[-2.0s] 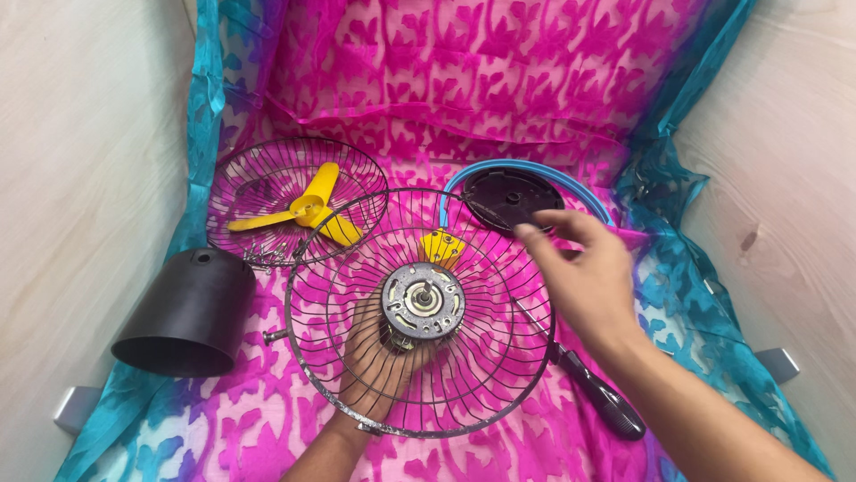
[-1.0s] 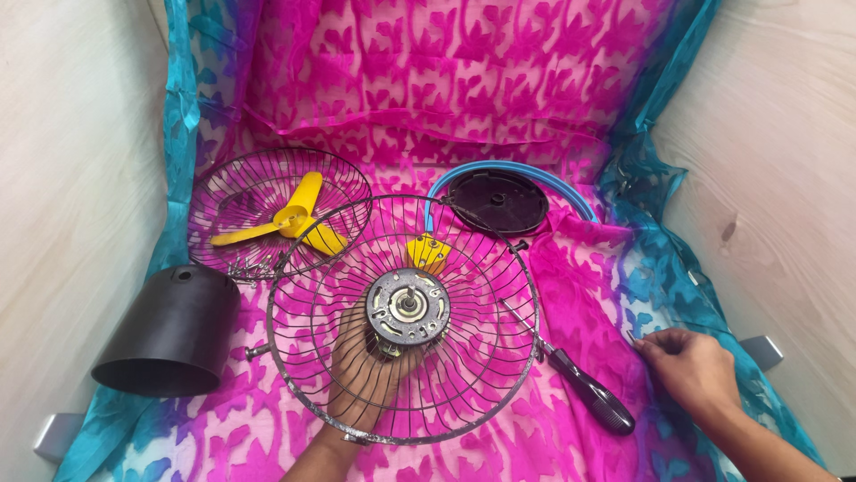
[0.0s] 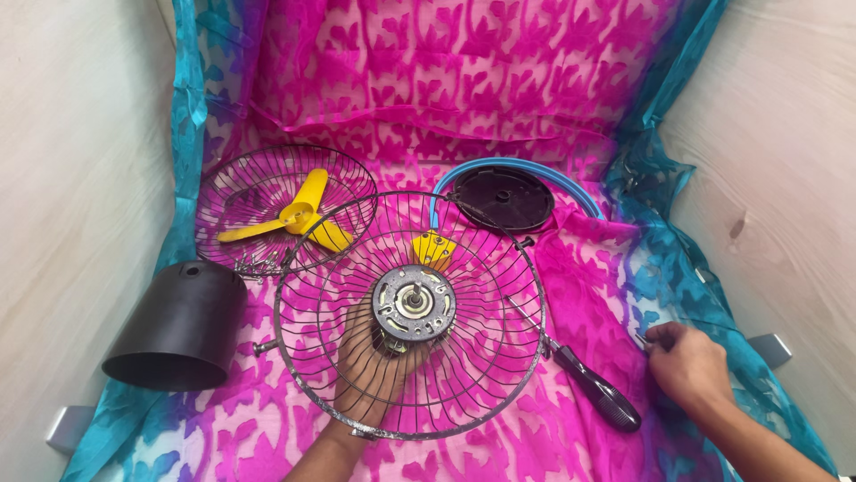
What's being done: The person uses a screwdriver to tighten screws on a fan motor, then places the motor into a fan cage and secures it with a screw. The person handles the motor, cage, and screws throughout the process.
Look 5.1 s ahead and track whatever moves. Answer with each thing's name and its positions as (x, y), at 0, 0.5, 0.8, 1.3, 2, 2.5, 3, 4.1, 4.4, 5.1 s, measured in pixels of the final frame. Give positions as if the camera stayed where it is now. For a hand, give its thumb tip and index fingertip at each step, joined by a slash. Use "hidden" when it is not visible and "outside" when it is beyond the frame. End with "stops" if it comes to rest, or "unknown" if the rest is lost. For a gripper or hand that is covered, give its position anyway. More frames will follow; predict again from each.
small silver screw: (641, 341) (576, 237) (451, 241) (437, 287) (434, 283) (435, 285) (433, 286) hidden hidden (430, 291)
left hand: (435, 342)/(405, 297) (434, 339)/(396, 289) (439, 339)/(407, 293) (441, 339)/(412, 297) (436, 332)/(409, 298) (444, 336)/(418, 298) (444, 336)/(412, 297) (435, 318)/(428, 293) (403, 296)/(417, 281) (428, 309)/(420, 285)
right hand: (652, 345)/(652, 335) (599, 246)/(593, 235) (470, 259)/(464, 244) (446, 278)/(442, 263) (444, 286)/(428, 274) (449, 286)/(438, 276) (439, 285)/(454, 278) (447, 291)/(439, 270) (442, 288)/(453, 276) (439, 295)/(444, 270)

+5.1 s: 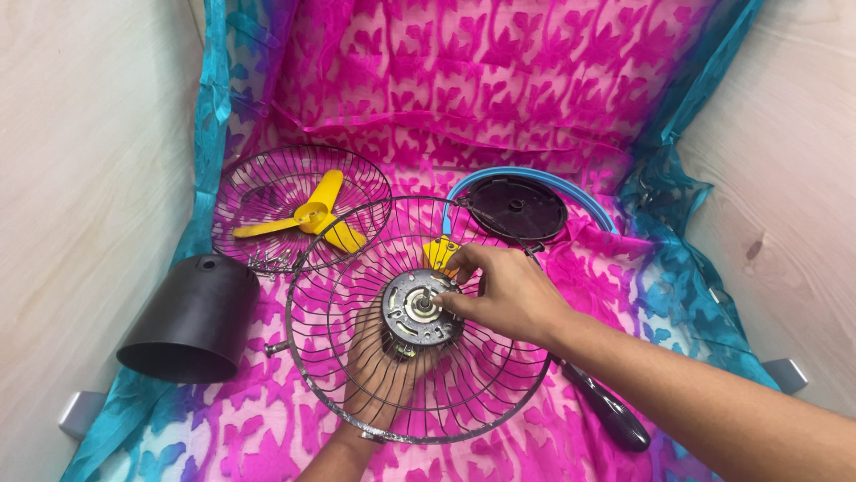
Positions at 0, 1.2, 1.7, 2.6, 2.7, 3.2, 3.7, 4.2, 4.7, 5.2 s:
left hand: (437, 313)/(429, 290) (435, 320)/(422, 290) (450, 333)/(421, 295) (447, 334)/(417, 293) (451, 338)/(417, 295) (427, 317)/(423, 292) (400, 300)/(414, 283) (408, 305)/(413, 283) (391, 289)/(415, 279) (389, 288)/(415, 281)

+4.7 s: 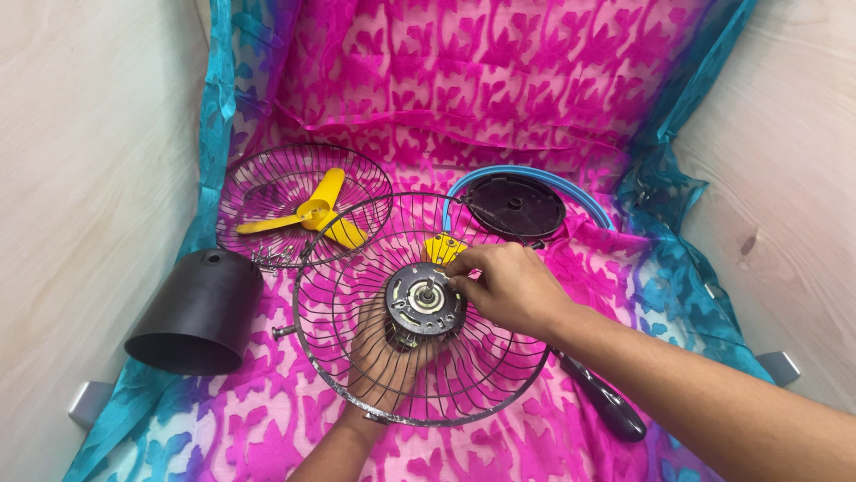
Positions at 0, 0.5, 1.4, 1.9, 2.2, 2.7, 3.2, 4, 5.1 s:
small silver screw: hidden hidden hidden hidden hidden hidden hidden (659, 355) (425, 304)
left hand: (393, 285)/(417, 275) (391, 283)/(417, 277) (360, 275)/(316, 228) (443, 347)/(397, 265) (443, 349)/(399, 262) (442, 351)/(398, 263) (443, 351)/(396, 261) (443, 353)/(400, 263) (355, 263)/(365, 231)
right hand: (458, 283)/(451, 274) (453, 288)/(452, 278) (444, 284)/(458, 275) (449, 283)/(449, 271) (452, 284)/(454, 272) (448, 288)/(454, 274) (631, 266)/(633, 258) (663, 365)/(667, 353) (441, 310)/(434, 305)

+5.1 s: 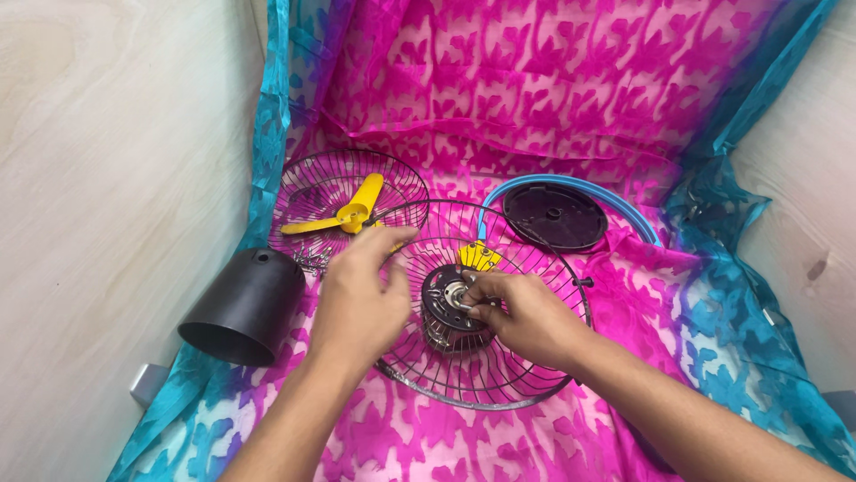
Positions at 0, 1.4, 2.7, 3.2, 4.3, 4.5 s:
small silver screw: (463, 307) (483, 300) (465, 317) (465, 317) (485, 295) (498, 281)
left hand: (398, 263)/(408, 232) (482, 336)/(450, 287) (490, 349)/(458, 291) (486, 346)/(455, 293) (483, 344)/(450, 287) (484, 345)/(451, 288)
right hand: (478, 314)/(471, 308) (487, 311)/(485, 301) (474, 321)/(473, 312) (475, 321)/(474, 315) (492, 303)/(487, 297) (506, 289)/(500, 282)

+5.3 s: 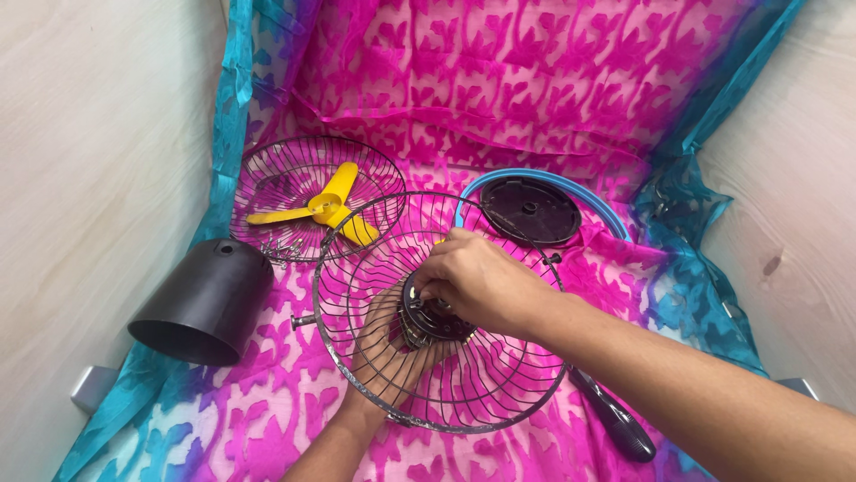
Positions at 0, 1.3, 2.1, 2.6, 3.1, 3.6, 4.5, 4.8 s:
small silver screw: (419, 299) (412, 300) (402, 308) (413, 299) (409, 299) (407, 303) hidden hidden
right hand: (432, 296)/(424, 287) (421, 302)/(422, 297) (407, 303)/(429, 292) (434, 298)/(422, 293) (433, 303)/(416, 293) (417, 305)/(423, 296) (422, 298)/(433, 293) (433, 299)/(414, 289)

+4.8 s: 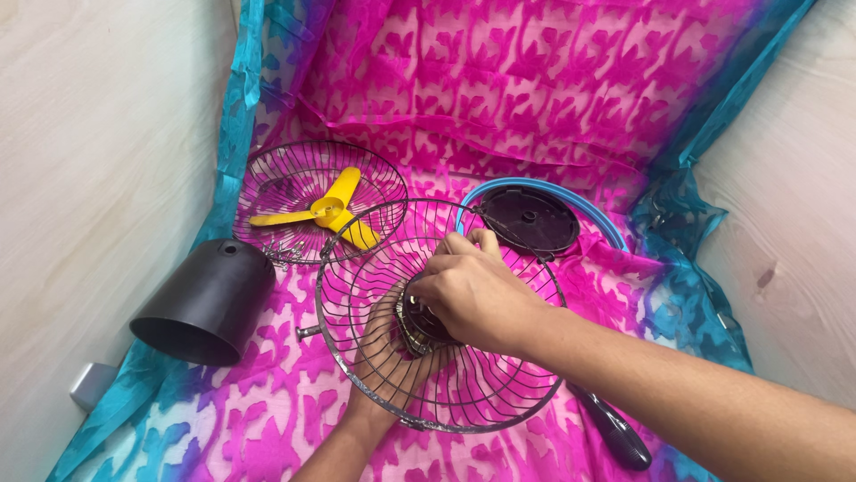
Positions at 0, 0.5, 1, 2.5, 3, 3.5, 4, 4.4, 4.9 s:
right hand: (434, 304)/(416, 295) (430, 306)/(426, 298) (425, 306)/(423, 300) (418, 307)/(441, 305) (414, 303)/(450, 311) (409, 311)/(444, 304) (427, 316)/(442, 315) (435, 318)/(454, 320) (425, 311)/(417, 302)

